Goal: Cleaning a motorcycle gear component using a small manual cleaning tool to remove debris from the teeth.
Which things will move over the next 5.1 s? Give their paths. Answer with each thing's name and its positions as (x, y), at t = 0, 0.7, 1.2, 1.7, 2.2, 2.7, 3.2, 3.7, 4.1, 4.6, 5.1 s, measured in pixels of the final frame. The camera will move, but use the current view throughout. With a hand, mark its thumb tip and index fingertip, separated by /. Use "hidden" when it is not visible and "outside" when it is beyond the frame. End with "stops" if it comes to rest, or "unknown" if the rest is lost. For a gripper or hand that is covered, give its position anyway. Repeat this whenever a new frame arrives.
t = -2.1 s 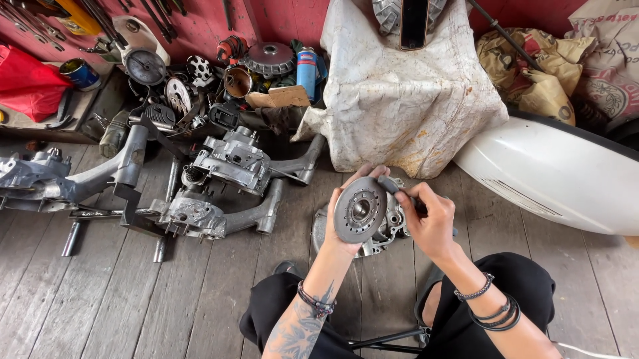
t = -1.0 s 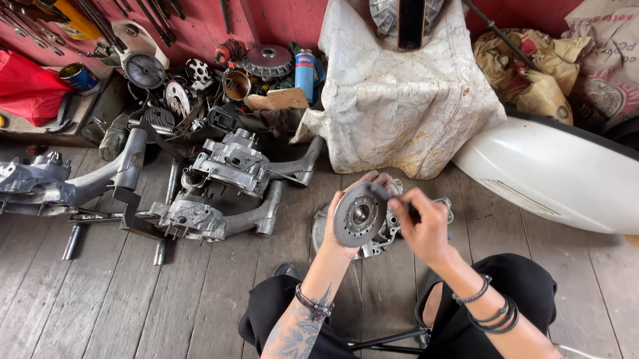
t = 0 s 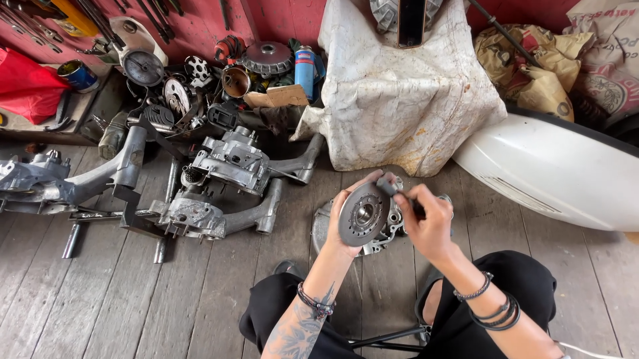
round metal clutch gear plate: (363, 213) (370, 217) (371, 217) (375, 221) (376, 221) (377, 220) (377, 221) (380, 217) (377, 220) (372, 221) (367, 215)
thin dark scraper tool: (407, 200) (406, 205) (397, 208) (422, 187) (424, 190) (421, 191) (421, 191) (434, 184) (422, 193) (414, 196) (412, 197)
left hand: (350, 189)/(381, 173) (375, 195)/(390, 175) (375, 194)/(391, 175) (384, 203)/(397, 183) (386, 203)/(401, 182) (386, 201)/(400, 183) (387, 201)/(401, 184) (385, 202)/(398, 183) (384, 203)/(398, 185) (378, 201)/(391, 174) (356, 190)/(383, 172)
right hand: (399, 196)/(406, 207) (394, 197)/(402, 211) (379, 213)/(385, 211) (391, 211)/(395, 203) (391, 212)/(395, 205) (391, 214)/(396, 206) (394, 212)/(400, 204) (407, 198)/(413, 191) (393, 213)/(400, 206) (401, 197)/(407, 196) (397, 194)/(404, 197)

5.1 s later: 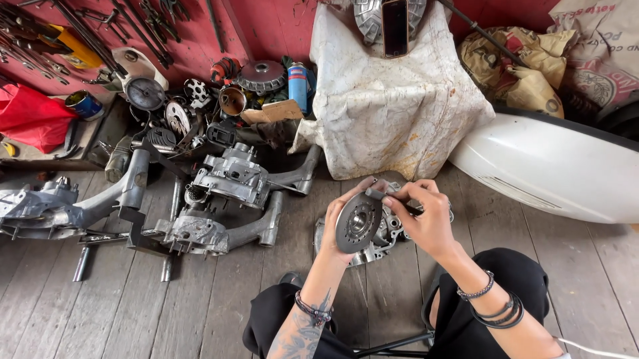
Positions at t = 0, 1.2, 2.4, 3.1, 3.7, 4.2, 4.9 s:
round metal clutch gear plate: (358, 222) (348, 211) (333, 203) (332, 202) (335, 207) (336, 210) (336, 214)
thin dark scraper tool: (401, 202) (375, 246) (430, 212) (395, 240) (409, 219) (399, 228) (398, 225)
left hand: (345, 199)/(372, 180) (331, 189)/(353, 172) (329, 184)/(345, 162) (315, 190)/(323, 164) (318, 188)/(329, 165) (317, 189)/(331, 167) (316, 193)/(335, 174)
right hand: (387, 200)/(394, 203) (354, 248)/(362, 249) (400, 219)/(404, 213) (370, 244)/(374, 239) (389, 218)/(390, 219) (375, 230)/(378, 229) (375, 226)/(382, 227)

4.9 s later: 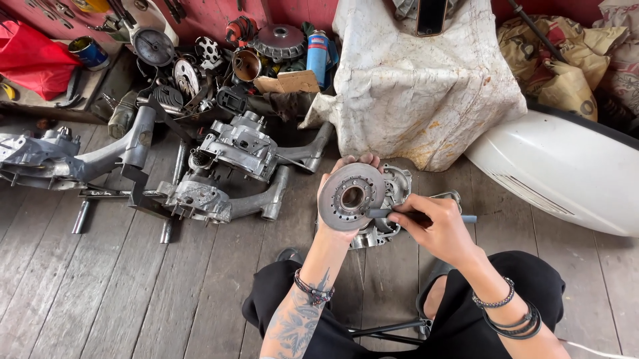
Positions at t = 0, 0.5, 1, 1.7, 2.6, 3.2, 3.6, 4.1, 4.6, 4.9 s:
round metal clutch gear plate: (351, 196) (363, 200) (363, 199) (362, 199) (361, 198) (359, 197) (360, 199) (363, 197) (370, 201) (370, 201)
thin dark scraper tool: (417, 215) (422, 206) (404, 210) (391, 231) (396, 213) (397, 217) stops
left hand: (333, 172)/(356, 155) (346, 173)/(360, 159) (354, 180)/(361, 165) (354, 178)/(367, 168) (348, 178)/(357, 167) (347, 177)/(355, 165) (349, 176)/(356, 165) (351, 177)/(358, 165) (361, 179)/(370, 169) (362, 179)/(371, 170)
right hand: (393, 214)/(400, 216) (400, 205)/(401, 199) (390, 203)/(395, 221) (382, 205)/(381, 231) (385, 204)/(388, 226) (380, 210)/(388, 230) (380, 208)/(392, 230) (380, 211)/(390, 227) (383, 208)/(391, 221) (379, 215)/(386, 224)

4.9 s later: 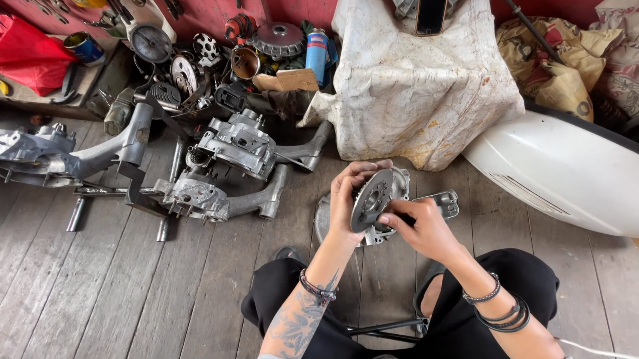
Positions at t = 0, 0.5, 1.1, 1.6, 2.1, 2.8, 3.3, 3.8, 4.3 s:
thin dark scraper tool: (402, 216) (401, 222) (402, 222) (426, 203) (413, 205) (412, 210) (403, 218) (419, 202) (415, 210)
left hand: (364, 179)/(374, 170) (370, 181)/(381, 173) (368, 182)/(377, 172) (360, 183)/(369, 171) (359, 181)/(373, 169) (374, 183)/(386, 174) (375, 186)/(386, 177) (377, 186)/(389, 179) (379, 185)/(394, 177)
right hand: (381, 215)/(388, 224) (379, 220)/(388, 230) (379, 221)/(388, 229) (410, 193)/(407, 210) (399, 195)/(405, 219) (394, 201)/(396, 220) (386, 213)/(389, 226) (407, 192)/(406, 213) (402, 200)/(405, 221)

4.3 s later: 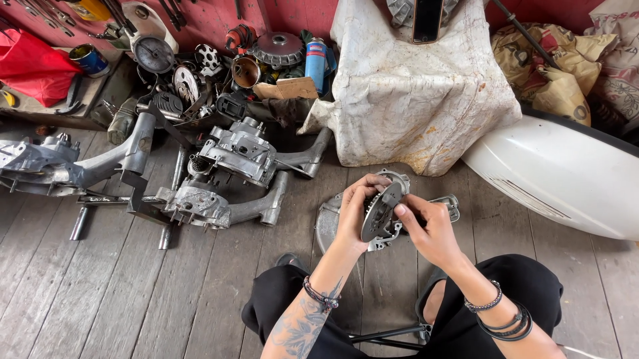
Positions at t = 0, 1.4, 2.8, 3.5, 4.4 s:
round metal clutch gear plate: (380, 211) (356, 202) (388, 220) (375, 211) (376, 212)
thin dark scraper tool: (412, 214) (412, 216) (440, 202) (418, 216) (417, 209)
left hand: (376, 189)/(391, 182) (349, 181)/(358, 173) (367, 182)/(386, 190) (336, 178)/(363, 175) (329, 177)/(369, 175)
right hand: (399, 205)/(402, 225) (395, 212)/(402, 226) (417, 199)/(421, 209) (386, 214)/(403, 207) (398, 215)/(404, 205)

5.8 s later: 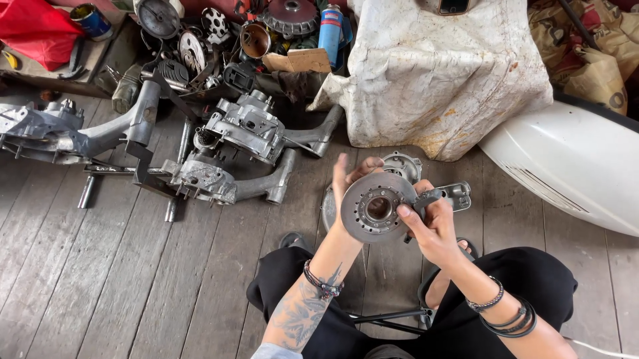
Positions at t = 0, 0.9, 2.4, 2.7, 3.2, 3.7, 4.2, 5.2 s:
round metal clutch gear plate: (378, 207) (395, 209) (372, 194) (380, 191) (370, 190) (371, 188) stops
thin dark scraper tool: (421, 207) (432, 204) (419, 210) (439, 195) (416, 209) (418, 202) (412, 202) (406, 219)
left hand: (345, 155)/(383, 164) (393, 170)/(393, 190) (381, 162)/(376, 167) (377, 166)/(376, 172) (371, 161)/(376, 169) (364, 161)/(375, 170) (356, 164)/(370, 173) (353, 165)/(367, 171)
right hand: (402, 205)/(404, 206) (413, 198)/(425, 201) (391, 207)/(406, 204) (419, 189)/(426, 189) (402, 209)/(410, 213) (402, 208)/(407, 207) (407, 202)/(413, 204) (397, 224)/(396, 225)

